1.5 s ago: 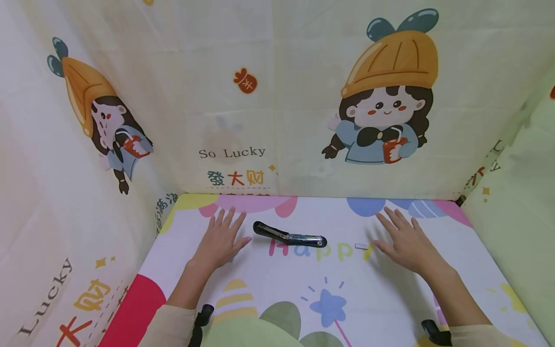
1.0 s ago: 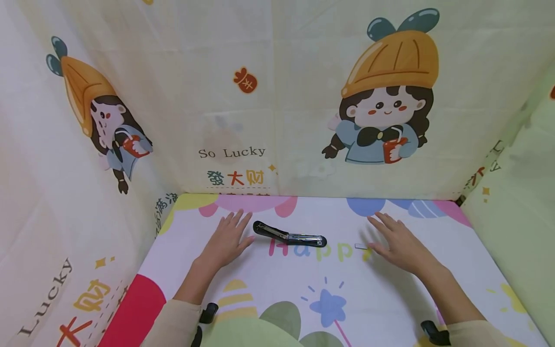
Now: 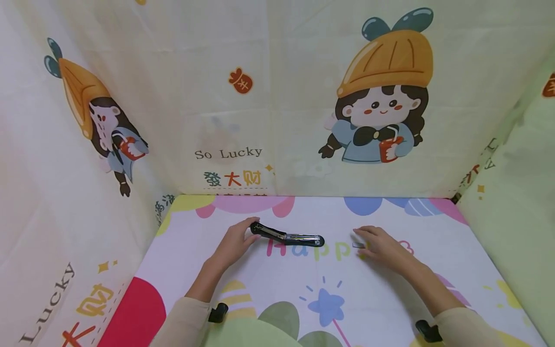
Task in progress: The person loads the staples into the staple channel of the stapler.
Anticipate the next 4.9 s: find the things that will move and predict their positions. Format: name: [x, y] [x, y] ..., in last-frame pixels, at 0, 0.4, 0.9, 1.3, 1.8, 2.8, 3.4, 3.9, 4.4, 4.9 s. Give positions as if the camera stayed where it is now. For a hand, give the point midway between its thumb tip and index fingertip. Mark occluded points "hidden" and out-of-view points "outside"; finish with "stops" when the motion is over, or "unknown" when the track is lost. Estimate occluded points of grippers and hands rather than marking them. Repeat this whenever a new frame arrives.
small silver strip of staples: [358, 246] [358, 246] [357, 244] [357, 245] [356, 245] [330, 236] [308, 234] [297, 233] [292, 235] [291, 235]
right hand: [358, 244] [356, 246] [355, 247] [356, 249] [357, 249] [330, 240] [309, 237] [297, 237] [293, 239] [293, 240]

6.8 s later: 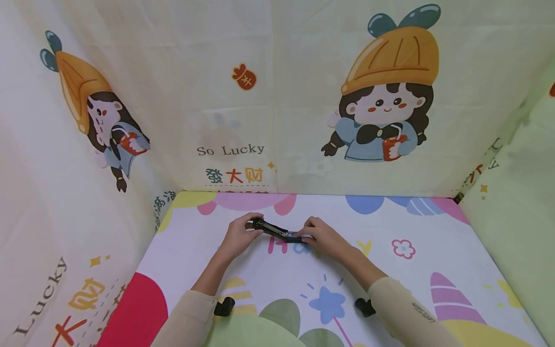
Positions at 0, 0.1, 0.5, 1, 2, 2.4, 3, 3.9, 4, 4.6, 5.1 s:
black stapler: [288, 235] [288, 235] [288, 235] [288, 235] [290, 235] [292, 234] [296, 233] [303, 232] [304, 232] [309, 233] [311, 235]
left hand: [262, 226] [262, 226] [262, 226] [262, 225] [266, 223] [275, 221] [286, 226] [298, 229] [299, 230] [305, 233] [307, 236]
right hand: [300, 241] [302, 241] [310, 242] [312, 241] [321, 242] stops

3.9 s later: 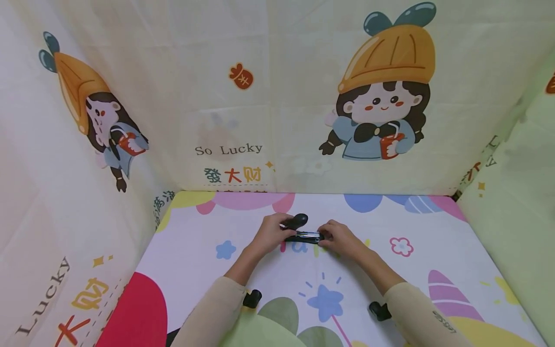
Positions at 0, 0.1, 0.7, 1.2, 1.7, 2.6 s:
left hand: [296, 228] [297, 229] [303, 232] [306, 235] stops

